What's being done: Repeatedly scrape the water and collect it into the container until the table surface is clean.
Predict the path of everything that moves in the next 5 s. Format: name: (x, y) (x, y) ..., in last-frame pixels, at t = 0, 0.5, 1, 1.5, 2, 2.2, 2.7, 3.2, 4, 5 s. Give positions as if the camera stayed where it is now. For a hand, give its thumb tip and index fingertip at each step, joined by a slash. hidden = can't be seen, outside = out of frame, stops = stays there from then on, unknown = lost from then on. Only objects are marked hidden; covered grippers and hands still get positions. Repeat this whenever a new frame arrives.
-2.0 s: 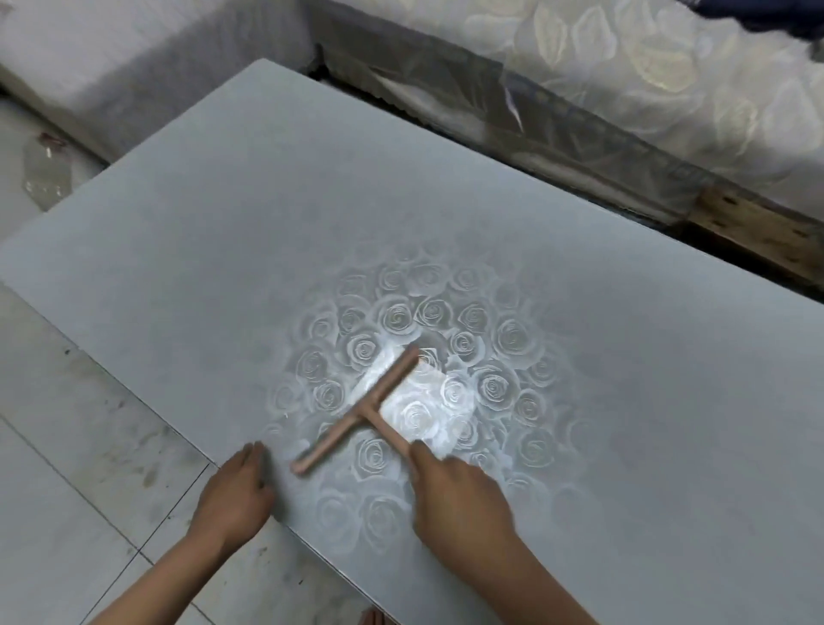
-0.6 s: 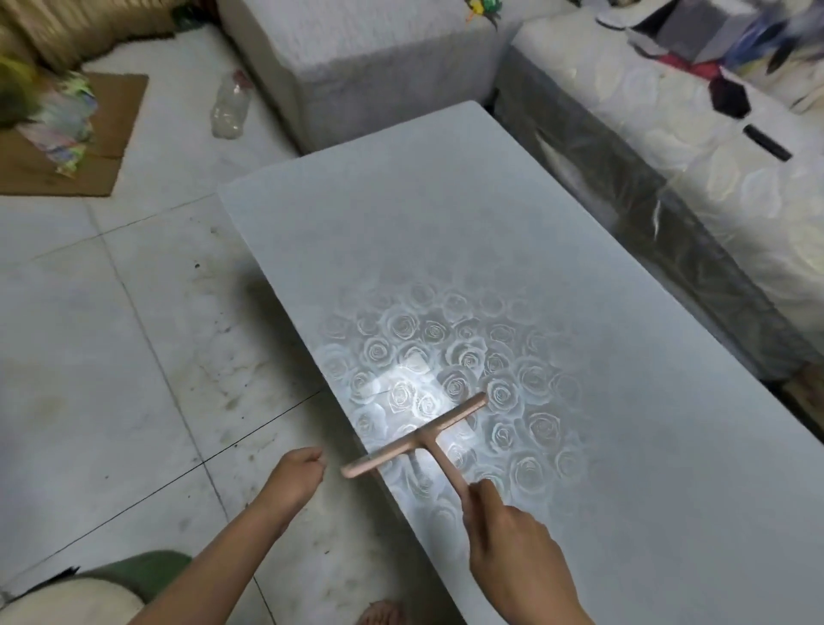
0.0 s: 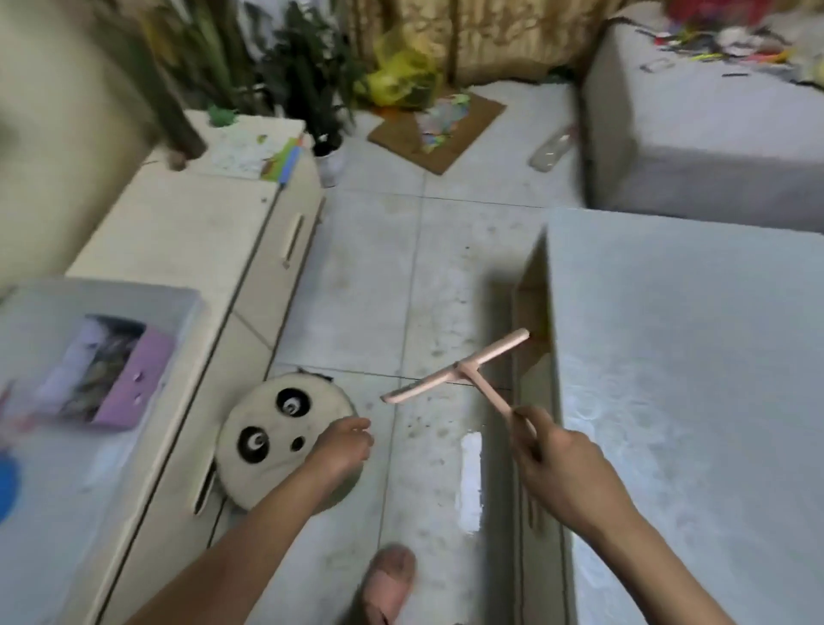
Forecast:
pink squeegee: (469, 371) (190, 349) (132, 347) (230, 344) (478, 406) (609, 441) (797, 520) outside outside (796, 355)
purple rectangular tin with debris: (108, 371) (108, 371) (112, 379) (152, 352) (338, 343) (453, 348) (609, 345) (674, 340) (692, 344) (639, 331)
left hand: (368, 441)/(372, 426) (83, 432)/(79, 439) (75, 431)/(82, 415) (92, 398)/(107, 384) (296, 377)/(304, 372) (423, 379)/(431, 378) (586, 358)/(599, 359) (656, 340)/(669, 342) (683, 334)/(681, 337) (621, 312)/(615, 307)
right hand: (513, 430)/(513, 424) (237, 394)/(229, 370) (178, 391)/(135, 379) (259, 407)/(251, 383) (511, 495)/(510, 464) (655, 533)/(649, 500) outside outside outside outside/(806, 360)

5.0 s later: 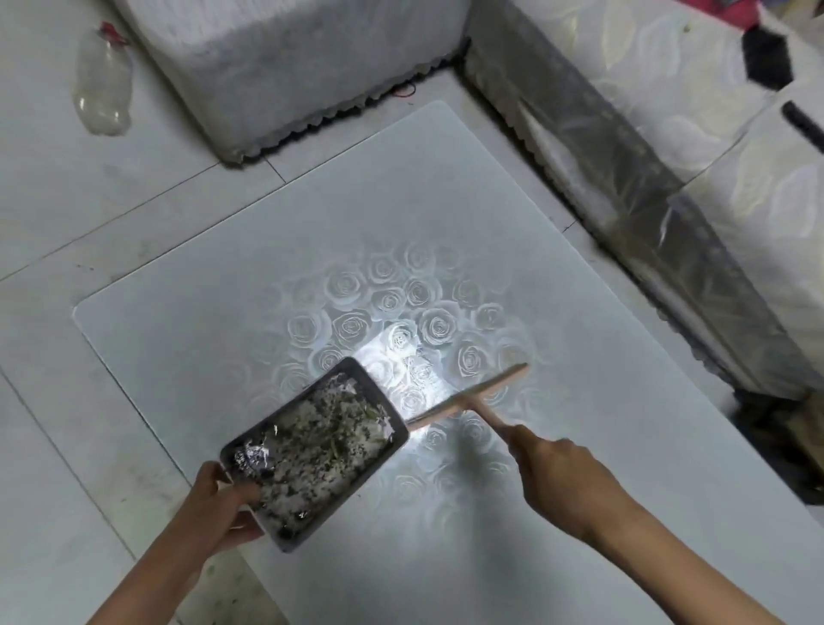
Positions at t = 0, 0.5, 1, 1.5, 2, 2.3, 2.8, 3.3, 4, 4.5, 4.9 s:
pink squeegee: (472, 402) (447, 435) (396, 446) (365, 492) (441, 458) (430, 433) (303, 425) (271, 486) (236, 507) (79, 330) (186, 432)
purple rectangular tin with debris: (315, 452) (281, 492) (237, 550) (201, 610) (178, 606) (161, 605) (125, 591) (106, 618) outside (19, 552) outside
left hand: (256, 500)/(250, 481) (219, 545)/(209, 526) (179, 623)/(163, 604) outside outside outside outside outside outside outside/(17, 623) outside
right hand: (520, 450)/(483, 404) (498, 477)/(442, 422) (451, 493)/(400, 442) (429, 538)/(369, 493) (527, 466)/(508, 452) (526, 416)/(502, 410) (386, 389)/(364, 383) (356, 497)/(265, 463) (330, 518)/(238, 492) (121, 345)/(149, 341) (235, 462)/(238, 468)

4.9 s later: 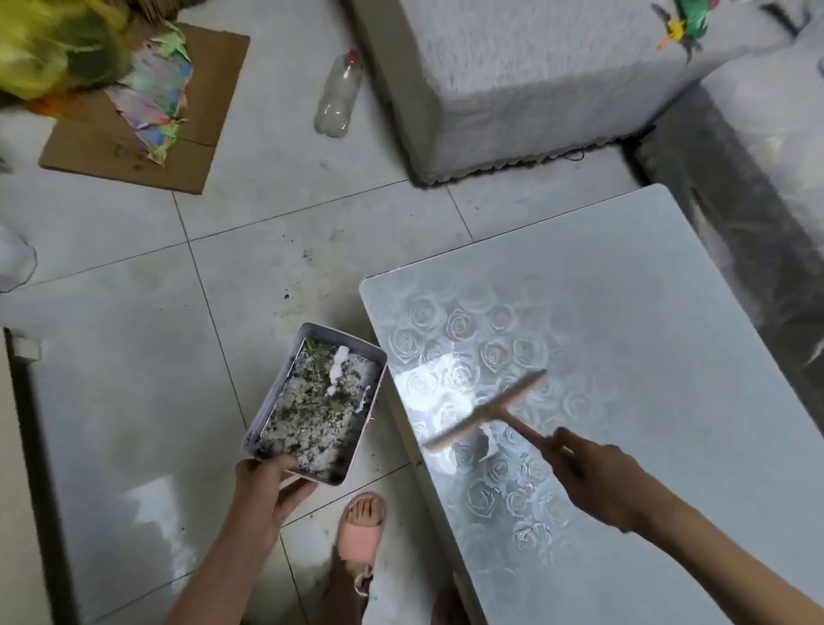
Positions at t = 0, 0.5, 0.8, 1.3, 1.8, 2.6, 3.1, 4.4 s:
pink squeegee: (496, 411) (457, 329) (524, 416) (539, 440) outside outside outside (714, 539)
purple rectangular tin with debris: (317, 403) (305, 387) (325, 375) (366, 371) (452, 438) outside outside (528, 562)
left hand: (293, 462)/(288, 442) (278, 444)/(271, 422) (301, 431)/(292, 413) (340, 429)/(333, 414) (415, 499)/(429, 495) outside outside outside
right hand: (548, 449)/(545, 454) (495, 373)/(495, 369) (568, 455)/(571, 459) (585, 511)/(574, 504) outside outside outside outside/(820, 576)

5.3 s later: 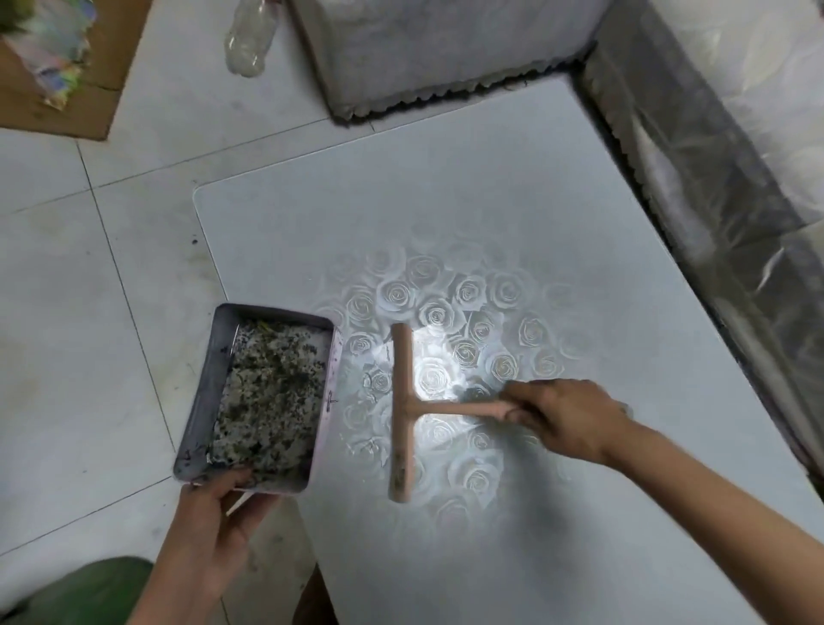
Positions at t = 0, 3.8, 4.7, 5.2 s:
pink squeegee: (413, 407) (333, 401) (271, 354) (264, 347)
purple rectangular tin with debris: (259, 398) (231, 438) (233, 424) (232, 419)
left hand: (251, 470)/(248, 433) (255, 490)/(251, 482) (254, 474)/(249, 476) (259, 469)/(251, 459)
right hand: (507, 412)/(505, 402) (412, 428)/(426, 424) (339, 403)/(355, 400) (331, 356)/(351, 356)

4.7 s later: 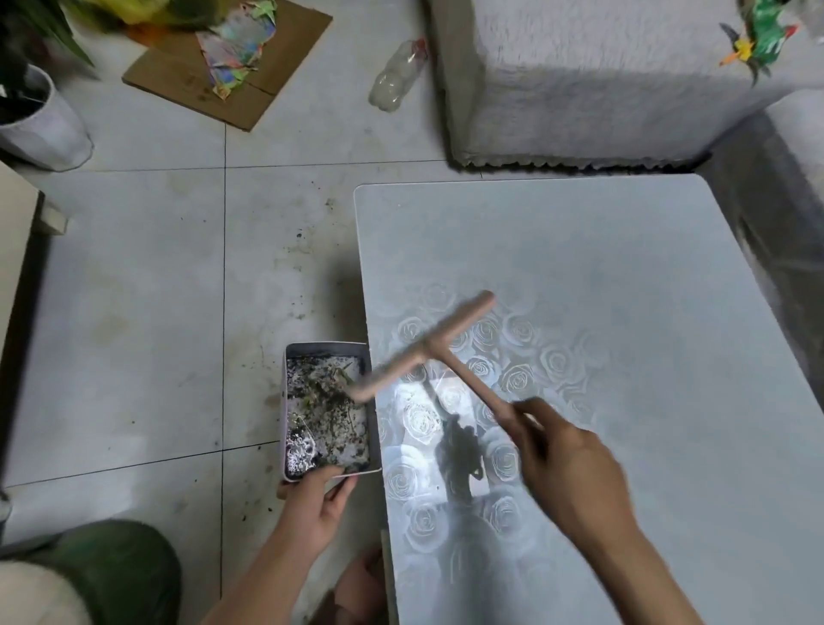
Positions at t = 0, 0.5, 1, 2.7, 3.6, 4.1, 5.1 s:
pink squeegee: (436, 348) (422, 340) (491, 397) outside outside outside outside
purple rectangular tin with debris: (330, 411) (331, 407) (330, 403) (282, 510) outside outside (296, 570)
left hand: (343, 469)/(327, 470) (349, 465)/(336, 453) (345, 464)/(334, 448) (298, 591)/(301, 576) outside outside outside
right hand: (504, 415)/(509, 418) (497, 366)/(510, 372) (602, 423)/(599, 410) outside outside outside outside

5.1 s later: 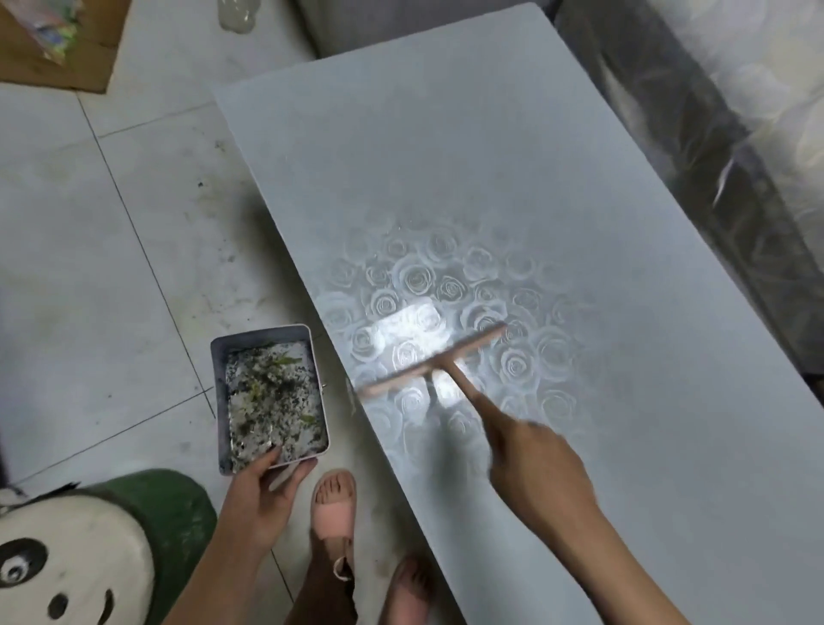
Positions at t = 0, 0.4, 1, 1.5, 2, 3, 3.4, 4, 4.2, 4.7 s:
pink squeegee: (444, 362) (373, 298) (415, 292) (395, 261) (321, 255) (289, 267) (412, 239) (381, 249) (413, 286) (415, 254)
purple rectangular tin with debris: (270, 398) (250, 365) (273, 339) (282, 330) stops
left hand: (284, 456)/(286, 449) (262, 419)/(266, 414) (291, 388)/(294, 380) (307, 366)/(303, 361) (309, 368)/(302, 360) (312, 365)/(310, 359) (308, 366)/(301, 359) (307, 371)/(304, 365) (308, 371)/(305, 367) (304, 368)/(299, 364)
right hand: (500, 439)/(463, 369) (419, 365)/(383, 301) (492, 338)/(470, 306) (479, 241)/(450, 230) (403, 223)/(362, 218) (358, 243)/(327, 238) (484, 246)/(465, 231) (458, 284)/(435, 259) (483, 313)/(467, 284) (499, 272)/(478, 265)

